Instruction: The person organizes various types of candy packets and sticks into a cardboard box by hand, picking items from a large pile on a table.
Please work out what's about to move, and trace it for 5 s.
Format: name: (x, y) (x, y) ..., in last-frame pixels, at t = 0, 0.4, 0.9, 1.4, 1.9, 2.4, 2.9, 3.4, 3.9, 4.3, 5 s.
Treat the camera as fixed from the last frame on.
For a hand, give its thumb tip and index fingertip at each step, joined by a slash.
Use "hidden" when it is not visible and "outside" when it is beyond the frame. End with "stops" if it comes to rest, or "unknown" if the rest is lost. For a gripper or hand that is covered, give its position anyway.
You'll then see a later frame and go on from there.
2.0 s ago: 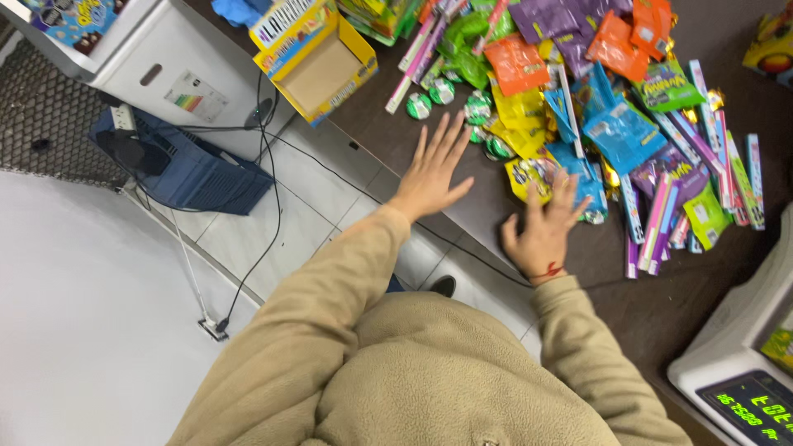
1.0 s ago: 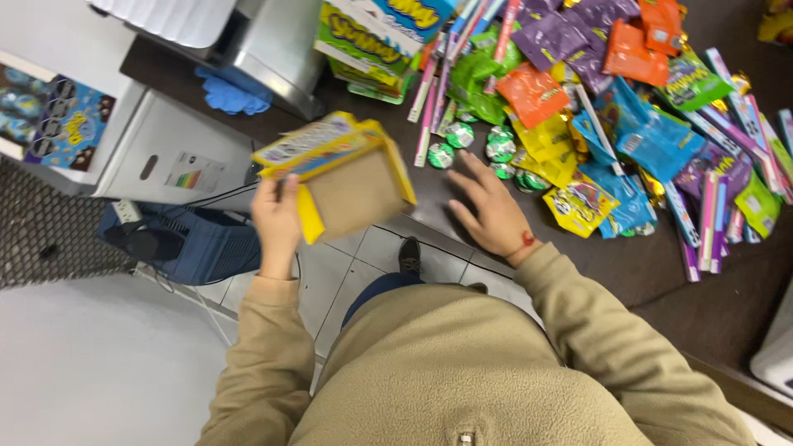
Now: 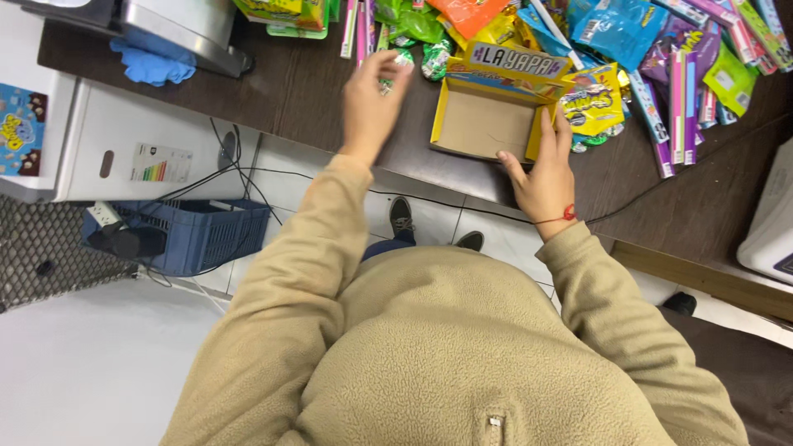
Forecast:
green candy stick: (362, 31) (361, 54) (335, 52) (467, 126) (489, 67) (475, 107) (480, 103) (486, 107) stops
green candy stick: (678, 105) (678, 105) (678, 105) (678, 105) (678, 105) (678, 105) (678, 105) (681, 96) (674, 91) (687, 96) (523, 133)
left hand: (409, 68)/(400, 57) (362, 99)/(355, 67) (308, 100)/(308, 79) (399, 118)/(407, 114) (489, 144)/(484, 136) (431, 128)/(441, 91) (433, 132)/(445, 82) (429, 123)/(425, 95) (420, 126)/(423, 101) (416, 125)/(417, 101) (437, 133)/(432, 88)
right hand: (502, 152)/(544, 109) (506, 139)/(557, 98) (487, 140)/(517, 95) (494, 129)/(510, 78) (490, 109)/(498, 75) (500, 107)/(498, 114) (495, 113)/(496, 118) (668, 157)/(684, 138) (675, 138)/(690, 136) (709, 134)/(704, 128) (540, 150)/(543, 131)

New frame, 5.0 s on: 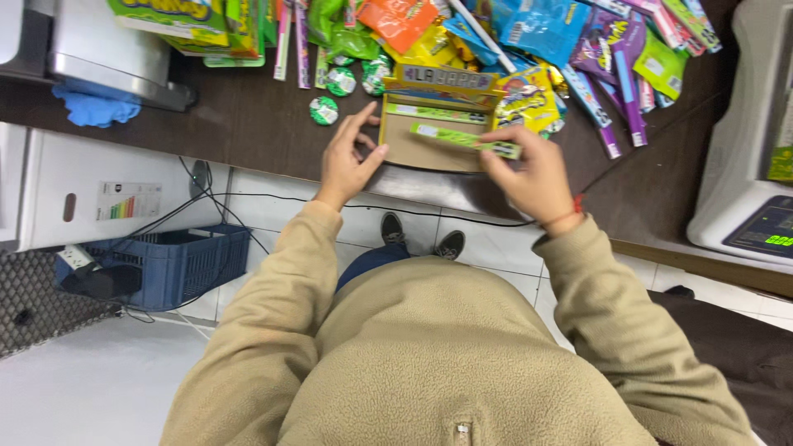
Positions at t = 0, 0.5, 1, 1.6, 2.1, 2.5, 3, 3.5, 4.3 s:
green candy stick: (465, 140) (428, 127) (428, 123) (422, 124) (434, 127) (434, 127) (434, 127) (434, 127) (406, 120)
green candy stick: (685, 19) (685, 19) (685, 19) (685, 19) (685, 19) outside outside outside (450, 87)
light blue candy stick: (697, 1) (697, 1) (697, 1) (697, 1) (697, 1) (697, 1) outside outside (439, 87)
left hand: (385, 147)/(373, 104) (382, 151)/(379, 108) (382, 150)/(379, 109) (282, 133)/(276, 109) (263, 130)/(268, 110) (262, 128)/(270, 113) (262, 128)/(273, 116) (261, 128)/(272, 113) (466, 176)/(445, 118)
right hand: (482, 155)/(482, 137) (457, 139)/(460, 126) (450, 131)/(456, 134) (449, 136)/(450, 132) (656, 38)/(649, 31) (688, 19)/outside (695, 7)/outside outside (456, 109)/(460, 85)

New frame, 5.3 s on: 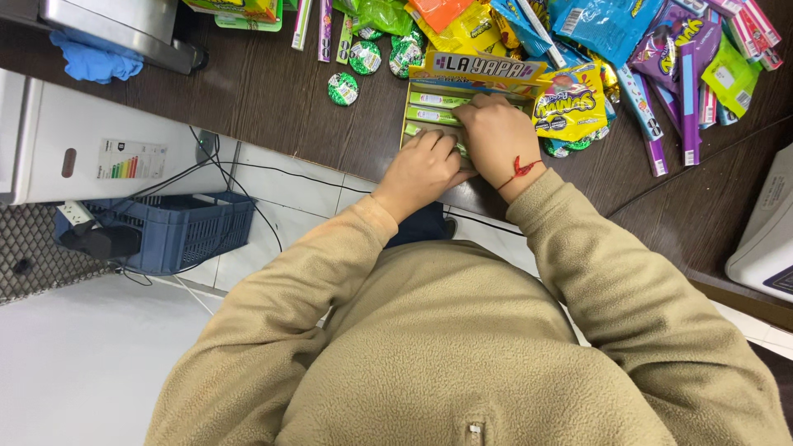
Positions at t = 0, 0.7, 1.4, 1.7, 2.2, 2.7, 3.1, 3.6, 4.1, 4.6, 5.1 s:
green candy stick: (440, 139) (462, 148) (457, 155) (449, 148) stops
green candy stick: (446, 118) (491, 95) (596, 184) (606, 189) stops
purple candy stick: (643, 121) (643, 121) (643, 121) (644, 120) (705, 132) (790, 183) (636, 131) (457, 126) (446, 123) stops
left hand: (471, 172)/(453, 156) (466, 171)/(454, 161) (454, 171)/(454, 163) (457, 158)/(456, 135) (332, 116)/(330, 100) (324, 98)/(320, 90) (322, 97)/(318, 89) (320, 100)/(316, 93) (319, 100)/(317, 90) (318, 101)/(317, 91) (319, 103)/(321, 85)
right hand: (468, 126)/(462, 121) (495, 115)/(501, 91) (589, 197)/(601, 180) (638, 165)/(665, 146) (764, 162)/(759, 167) outside (715, 138)/(717, 132) (496, 137)/(502, 127) (467, 138)/(482, 129) (474, 128)/(470, 117) (474, 132)/(472, 118)

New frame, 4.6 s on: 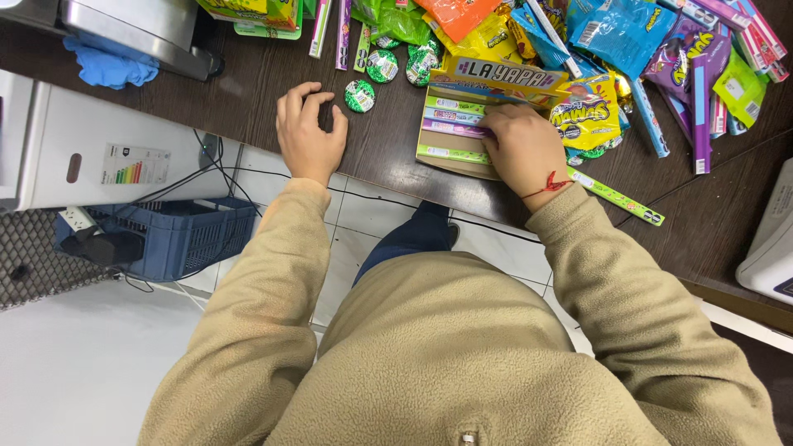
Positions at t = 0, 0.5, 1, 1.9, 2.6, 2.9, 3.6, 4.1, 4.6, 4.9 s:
red candy stick: outside outside outside hidden (457, 139) (456, 139) (452, 140) stops
light blue candy stick: (648, 116) (648, 116) (648, 116) (648, 116) (648, 116) (648, 116) (648, 116) (648, 116) (646, 112) (723, 107)
right hand: (486, 137)/(483, 126) (486, 141)/(484, 127) (442, 113)/(439, 93) unknown

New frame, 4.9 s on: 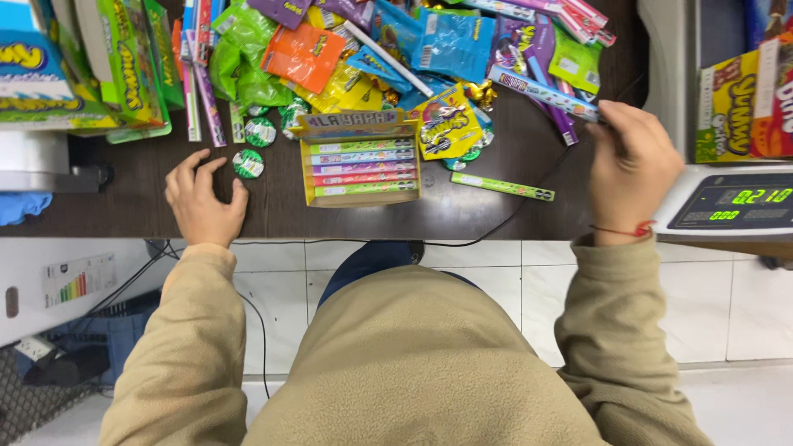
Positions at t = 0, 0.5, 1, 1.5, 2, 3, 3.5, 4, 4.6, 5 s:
light blue candy stick: (545, 94) (355, 188) (354, 200) (352, 199) (350, 198) (345, 198) (344, 197) (364, 197) stops
right hand: (587, 119)/(593, 107) (398, 184)/(384, 174) (378, 198)/(384, 193) (376, 194)/(378, 195) (380, 189)/(373, 194) (352, 200)/(375, 181) (348, 202)/(376, 179) (435, 161)/(450, 166) (503, 192)/(506, 180) (504, 190)/(505, 180)

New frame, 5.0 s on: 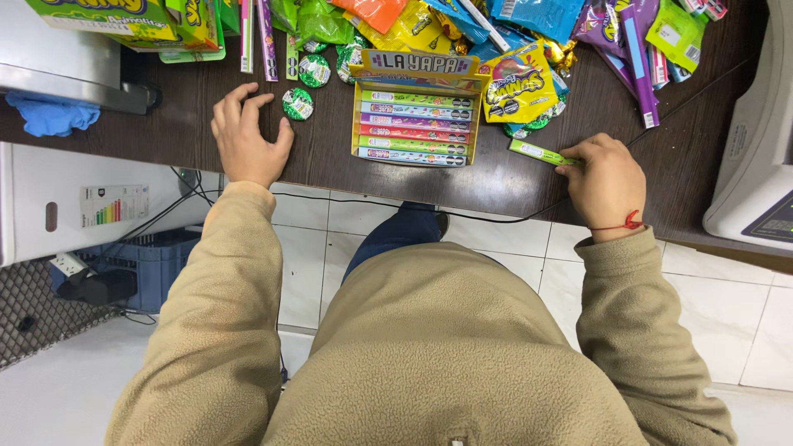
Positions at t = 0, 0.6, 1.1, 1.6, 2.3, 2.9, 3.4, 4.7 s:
green candy stick: (555, 157) (554, 156) (552, 156) (552, 157) (550, 153) (574, 162) stops
purple candy stick: (639, 71) (639, 71) (639, 71) (639, 71) (639, 71) (620, 39) (403, 129) (349, 88)
right hand: (560, 169)/(564, 158) (561, 166)/(561, 154) (559, 167)/(562, 154) (557, 170)/(565, 156) (560, 157)/(580, 131) (629, 86)/(629, 67) (440, 130)/(428, 116) (367, 78)/(409, 100)

